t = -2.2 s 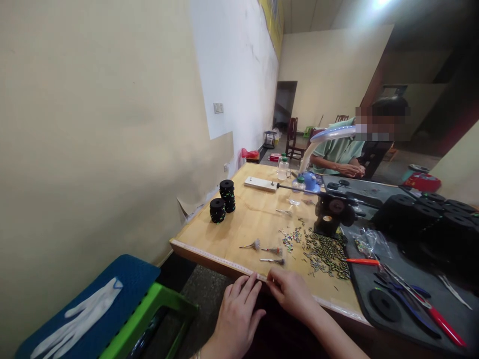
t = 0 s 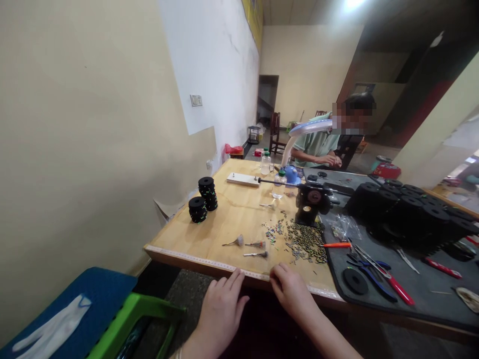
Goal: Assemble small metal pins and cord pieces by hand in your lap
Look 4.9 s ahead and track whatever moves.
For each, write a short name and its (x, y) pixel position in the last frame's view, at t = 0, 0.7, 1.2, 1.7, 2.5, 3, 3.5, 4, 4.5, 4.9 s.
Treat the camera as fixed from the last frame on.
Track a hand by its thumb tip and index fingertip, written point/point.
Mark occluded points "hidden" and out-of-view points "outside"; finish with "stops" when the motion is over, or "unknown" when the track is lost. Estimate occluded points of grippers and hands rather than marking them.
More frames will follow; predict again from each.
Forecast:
thin line with small metal fittings: (256, 275) (283, 303) (295, 309) (293, 306) (298, 306) (299, 305) (304, 307) (301, 305) stops
left hand: (240, 291)/(245, 273) (284, 299)/(276, 309) (294, 304)/(286, 313) (297, 307)/(288, 318) (298, 302)/(289, 312) (300, 306)/(292, 315) (304, 307)/(293, 315) (301, 304)/(292, 313) (302, 306)/(291, 313) (299, 303)/(289, 312)
right hand: (275, 277)/(271, 283) (295, 295)/(282, 302) (305, 317)/(303, 324) (307, 320)/(301, 327) (305, 312)/(304, 325) (308, 319)/(297, 320) (312, 310)/(303, 310) (313, 300)/(300, 300) (307, 313)/(302, 322) (304, 316)/(302, 326)

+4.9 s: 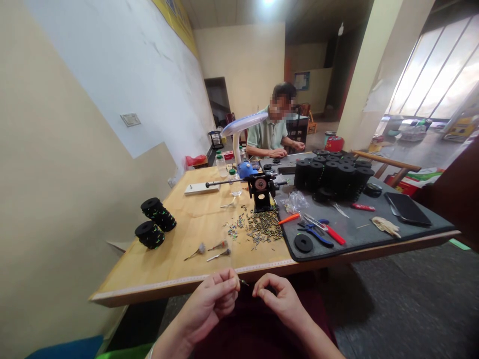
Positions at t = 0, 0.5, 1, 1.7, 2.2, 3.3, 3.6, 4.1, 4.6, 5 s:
left hand: (237, 281)/(233, 292) (241, 281)/(237, 293) (239, 281)/(233, 293) (243, 284)/(237, 294) (240, 282)/(234, 292) (241, 283)/(235, 291) (243, 282)/(237, 292) (250, 283)/(243, 294) (246, 282)/(240, 292) (256, 283)/(245, 293)
right hand: (257, 289)/(257, 298) (252, 285)/(250, 288) (253, 287)/(253, 297) (254, 285)/(250, 288) (254, 287)/(255, 297) (253, 286)/(254, 295) (255, 288)/(256, 298) (252, 285)/(251, 292) (256, 289)/(256, 298) (252, 285)/(255, 290)

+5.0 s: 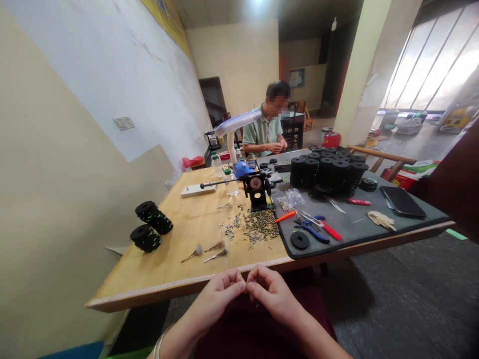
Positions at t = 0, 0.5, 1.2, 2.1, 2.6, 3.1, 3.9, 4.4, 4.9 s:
black foam spool disc: (299, 239) (299, 239) (299, 239) (298, 241) (280, 261) (255, 275) (251, 272) stops
thin line with small metal fittings: (246, 286) (246, 287) hidden hidden hidden hidden (257, 254) (260, 265) (260, 264)
left hand: (250, 282)/(240, 292) (248, 279)/(240, 289) (246, 300)/(236, 309) unknown
right hand: (247, 285)/(250, 289) (250, 283)/(250, 294) (276, 262)/(275, 265) (297, 240)/(302, 233) (287, 253)/(285, 249) unknown

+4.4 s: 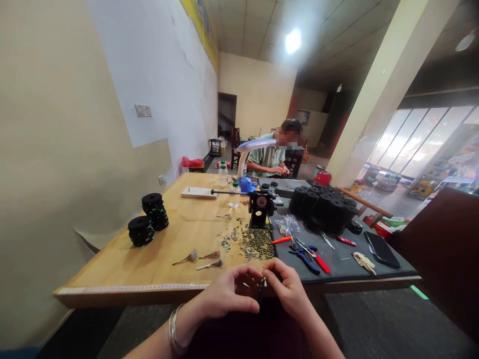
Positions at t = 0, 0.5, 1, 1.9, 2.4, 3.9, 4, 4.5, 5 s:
black foam spool disc: (260, 288) (258, 289) (258, 288) (254, 294) (249, 268) (255, 300) (256, 301) (252, 303) (258, 298)
thin line with small metal fittings: (264, 281) (264, 281) (263, 281) (260, 281) (255, 286) hidden hidden hidden hidden
left hand: (258, 310)/(260, 280) (259, 311)/(259, 280) (259, 304)/(258, 278) (251, 304)/(254, 279) (254, 274)/(247, 259) (253, 293)/(255, 291) (255, 291)/(255, 291) (257, 295)/(252, 295) (256, 296)/(254, 284)
right hand: (264, 272)/(266, 283) (264, 276)/(266, 285) (264, 283)/(265, 292) (259, 274)/(263, 283) (252, 288)/(257, 298) (259, 299)/(255, 296) (259, 301)/(255, 297) (265, 298)/(262, 302) (265, 290)/(259, 296)

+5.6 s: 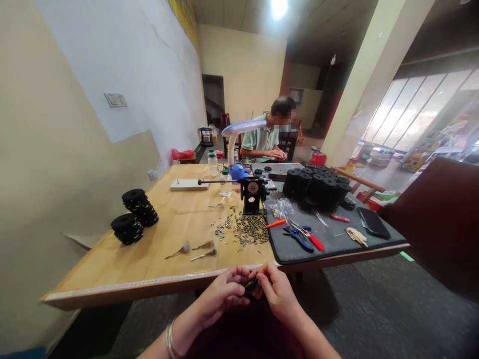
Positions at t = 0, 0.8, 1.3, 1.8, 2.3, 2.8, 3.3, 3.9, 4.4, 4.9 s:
black foam spool disc: (249, 287) (250, 290) (249, 291) (249, 292) (250, 292) (248, 291) (246, 290) (229, 293) (220, 293) (219, 285)
left hand: (247, 292)/(249, 278) (254, 291)/(249, 280) (250, 293)/(250, 286) (248, 295)/(250, 286) (254, 296)/(252, 288) (251, 292)/(249, 288) (243, 290)/(240, 286) (225, 289)/(223, 287) (217, 289)/(215, 288) (216, 288)/(212, 287)
right hand: (257, 272)/(253, 280) (256, 281)/(251, 285) (252, 280)/(251, 289) (255, 284)/(250, 290) (255, 281)/(252, 289) (252, 279)/(252, 288) (264, 260)/(264, 268) (244, 251)/(241, 252) (229, 242)/(227, 244) (230, 262)/(230, 270)

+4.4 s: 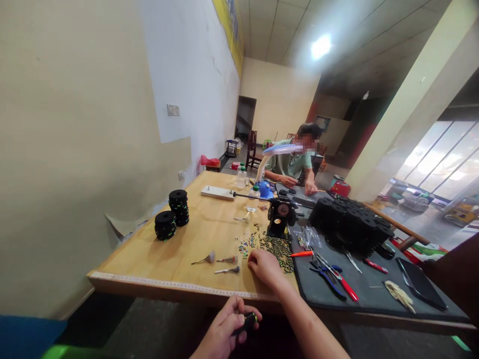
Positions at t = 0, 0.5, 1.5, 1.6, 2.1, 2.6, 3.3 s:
black foam spool disc: (247, 322) (246, 312) (247, 318) (247, 318) (247, 318) (250, 318) (248, 315)
left hand: (246, 316)/(241, 315) (243, 315)/(238, 312) (249, 317)/(245, 316) (249, 317)/(245, 317) (250, 319)/(246, 317) (252, 318)/(247, 314) (250, 300)/(248, 309)
right hand: (252, 263)/(250, 264) (260, 288)/(257, 297) (257, 306)/(254, 315) (256, 308)/(254, 315) (255, 310)/(255, 320) (258, 303)/(259, 311) (256, 309)/(255, 321)

